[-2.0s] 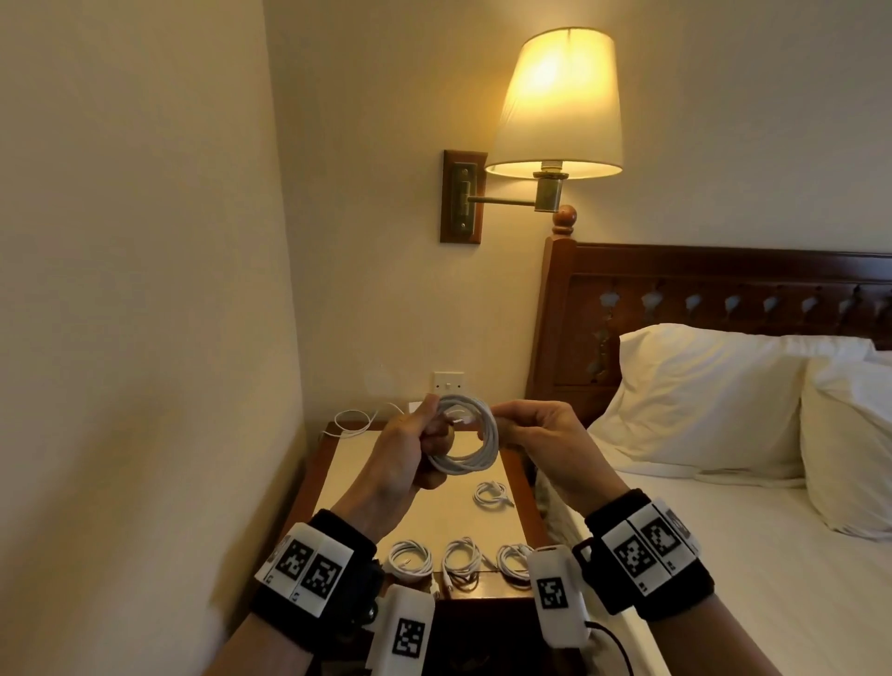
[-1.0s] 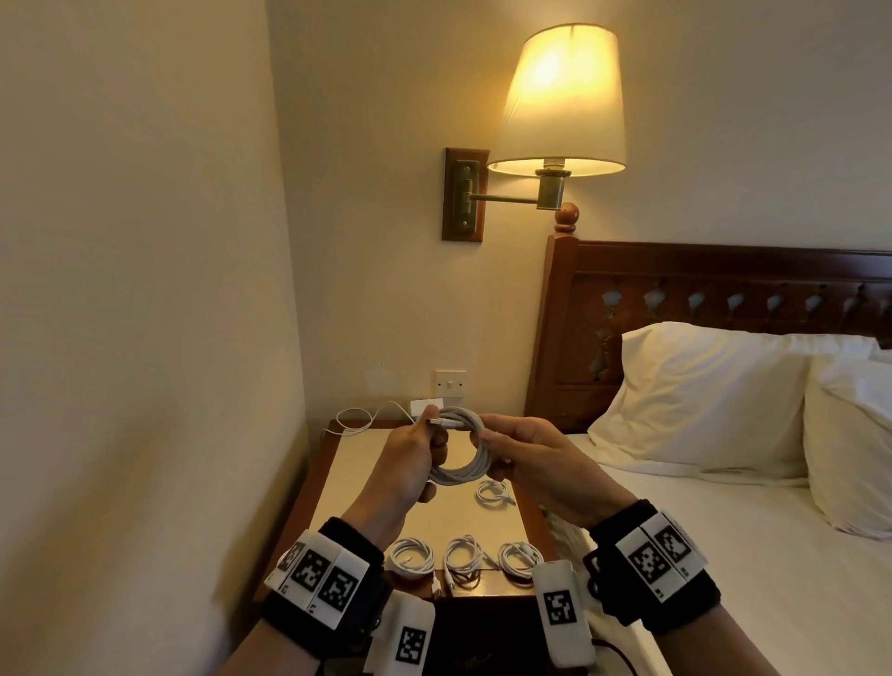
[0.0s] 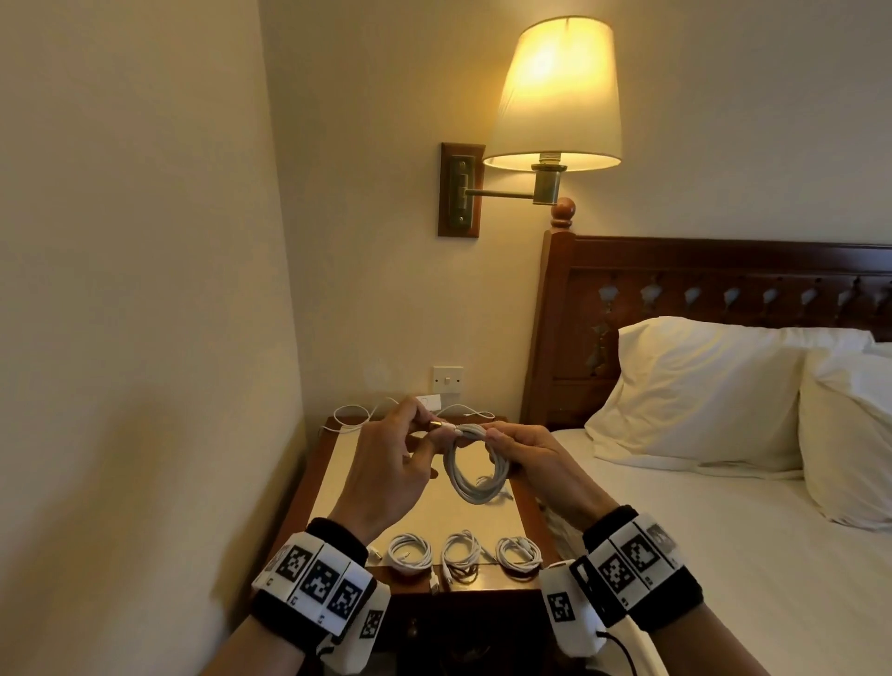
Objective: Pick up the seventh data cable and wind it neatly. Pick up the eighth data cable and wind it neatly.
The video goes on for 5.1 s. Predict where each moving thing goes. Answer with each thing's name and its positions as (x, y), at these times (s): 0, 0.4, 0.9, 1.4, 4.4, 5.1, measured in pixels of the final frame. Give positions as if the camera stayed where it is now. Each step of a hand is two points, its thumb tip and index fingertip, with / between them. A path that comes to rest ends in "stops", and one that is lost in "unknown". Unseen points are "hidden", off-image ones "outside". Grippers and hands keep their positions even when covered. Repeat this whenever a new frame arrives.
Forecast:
white coiled data cable: (477, 464) (472, 471) (462, 474) (469, 463) (444, 501) (444, 501)
left hand: (453, 430)/(440, 425) (448, 436)/(438, 436) (434, 437)/(430, 444) (450, 469)/(448, 466) unknown
right hand: (487, 426)/(462, 446) (489, 420)/(462, 436) (475, 444)/(456, 463) (488, 441)/(471, 459) unknown

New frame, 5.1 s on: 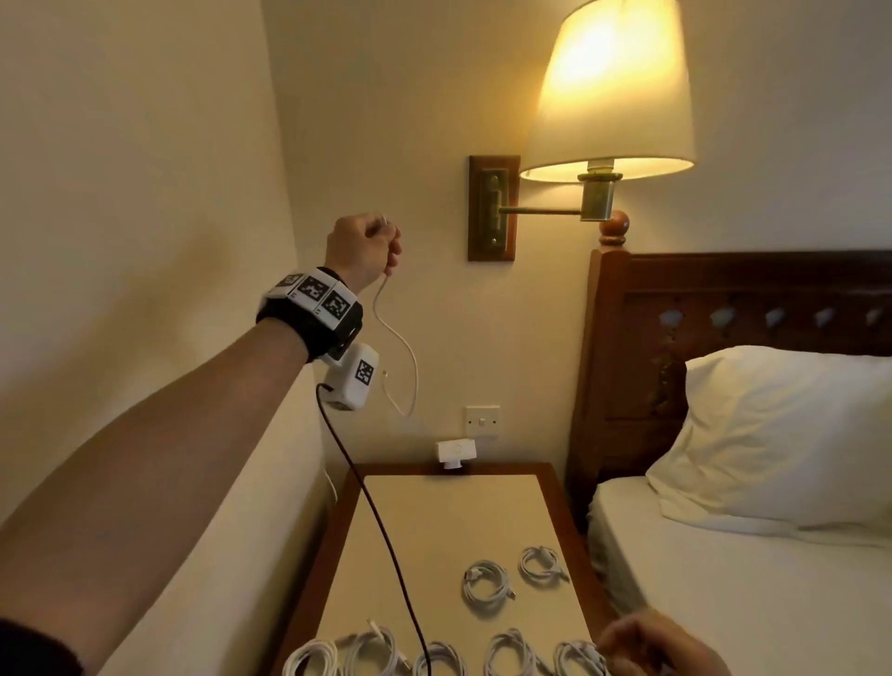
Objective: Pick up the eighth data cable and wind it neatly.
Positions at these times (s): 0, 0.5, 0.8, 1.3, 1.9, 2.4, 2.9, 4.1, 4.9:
long white data cable: hidden outside outside (401, 416) (374, 451) (465, 452) (455, 444) (426, 477) (443, 517)

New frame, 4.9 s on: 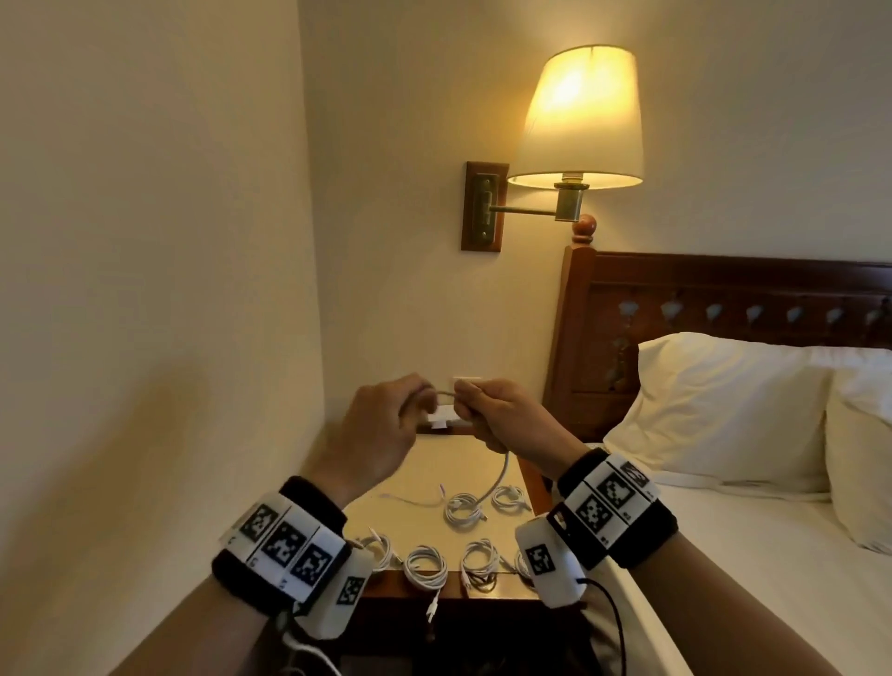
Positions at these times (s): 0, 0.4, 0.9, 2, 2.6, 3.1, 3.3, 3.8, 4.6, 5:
long white data cable: (443, 393) (479, 424) (445, 401) (508, 450) (501, 423) (513, 415) (508, 416) (515, 388) (524, 416) (493, 421)
left hand: (425, 392)/(434, 409) (299, 414)/(304, 391) (400, 387)/(409, 409) (530, 420)/(513, 444) (507, 375)/(509, 398) (485, 387)/(478, 405) (474, 372)/(466, 389) (442, 391)/(446, 411) (517, 384)/(505, 400) (488, 360)/(492, 404)
right hand: (460, 376)/(466, 414) (504, 424)/(510, 458) (490, 407)/(497, 439) (505, 386)/(487, 421) (511, 372)/(505, 405) (524, 372)/(521, 402) (517, 374)/(511, 402) (542, 349)/(544, 362) (512, 367)/(486, 403) (511, 373)/(504, 399)

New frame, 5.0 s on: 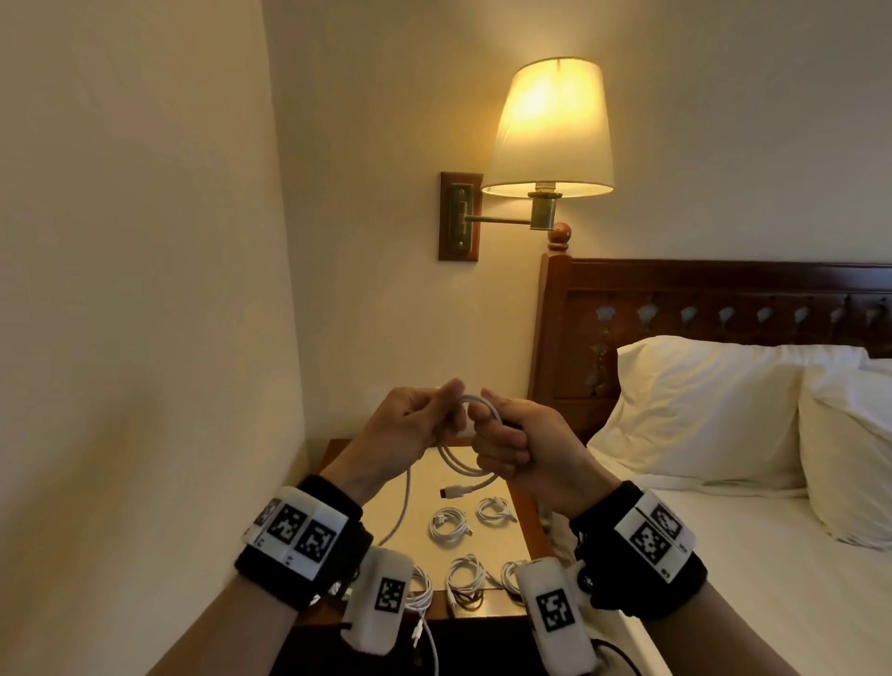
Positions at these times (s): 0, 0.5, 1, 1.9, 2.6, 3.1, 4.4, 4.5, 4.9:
long white data cable: (468, 439) (489, 400) (483, 405) (460, 443) (514, 398) (491, 436) (486, 419) (482, 443) (462, 447)
left hand: (461, 376)/(466, 422) (431, 409)/(434, 435) (511, 442)/(496, 465) (458, 382)/(466, 423) (495, 497)/(465, 516) (472, 406)/(452, 414) (486, 449)/(476, 469) (476, 424)/(467, 442) (453, 402)/(439, 423)
right hand: (485, 389)/(479, 416) (521, 368)/(523, 378) (492, 370)/(474, 399) (484, 392)/(473, 416) (522, 354)/(501, 375) (487, 397)/(463, 430) (491, 386)/(471, 422) (483, 393)/(459, 430) (482, 401)/(460, 430)

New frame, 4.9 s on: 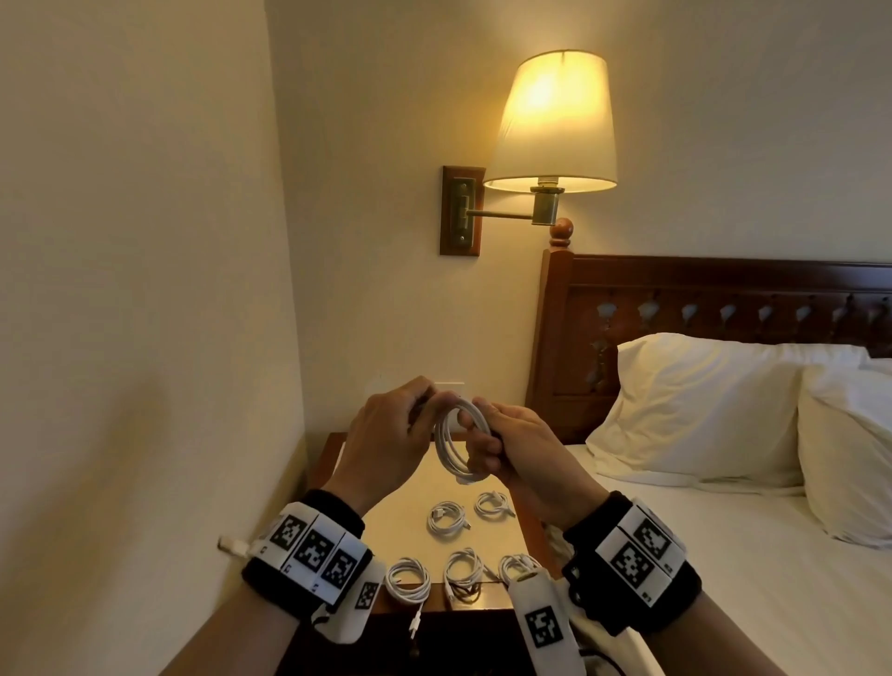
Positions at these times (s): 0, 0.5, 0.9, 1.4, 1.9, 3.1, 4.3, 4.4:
long white data cable: (461, 440) (505, 403) (490, 444) (480, 448) (462, 440) (457, 431) (467, 420) (492, 406)
left hand: (453, 395)/(439, 416) (409, 424)/(413, 445) (432, 419)/(455, 400) (465, 394)/(486, 423) (454, 395)/(457, 427) (434, 380)/(449, 415) (450, 420)/(455, 440) (433, 451)/(440, 469)
right hand: (482, 395)/(460, 424) (531, 372)/(529, 381) (498, 391)/(497, 424) (484, 386)/(482, 420) (500, 419)/(498, 431) (462, 469)/(473, 409) (507, 407)/(489, 420) (529, 396)/(513, 407)

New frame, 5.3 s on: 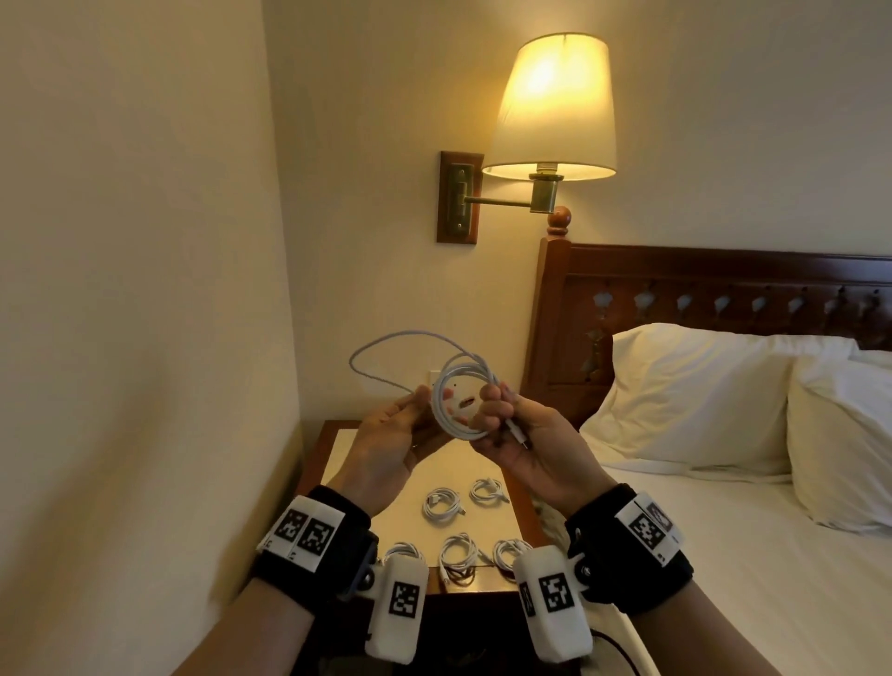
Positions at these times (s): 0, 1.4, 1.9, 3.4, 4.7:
long white data cable: (463, 396) (466, 403) (460, 401) (463, 393) (458, 379)
left hand: (426, 387)/(449, 393) (442, 329)/(453, 347) (426, 362)/(440, 372) (428, 402)/(443, 403) (456, 415)/(465, 458)
right hand: (503, 385)/(492, 396) (489, 380)/(476, 404) (489, 367)/(475, 391) (495, 364)/(487, 389) (488, 339)/(468, 364)

